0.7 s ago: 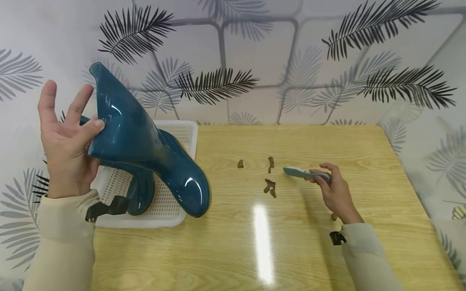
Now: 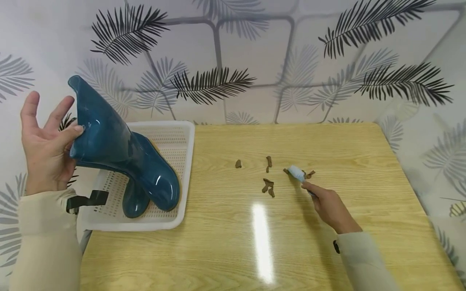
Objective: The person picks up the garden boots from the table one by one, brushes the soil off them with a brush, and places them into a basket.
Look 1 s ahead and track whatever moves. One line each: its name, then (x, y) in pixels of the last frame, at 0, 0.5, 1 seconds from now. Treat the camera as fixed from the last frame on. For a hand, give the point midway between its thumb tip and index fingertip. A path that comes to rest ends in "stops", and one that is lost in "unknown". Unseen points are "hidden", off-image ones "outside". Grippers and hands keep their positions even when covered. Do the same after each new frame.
teal rubber garden boot: (126, 150) (139, 160) (159, 161)
light blue cleaning brush: (302, 180) (298, 184) (295, 186)
left hand: (74, 111) (106, 121) (147, 122)
right hand: (302, 185) (295, 197) (291, 200)

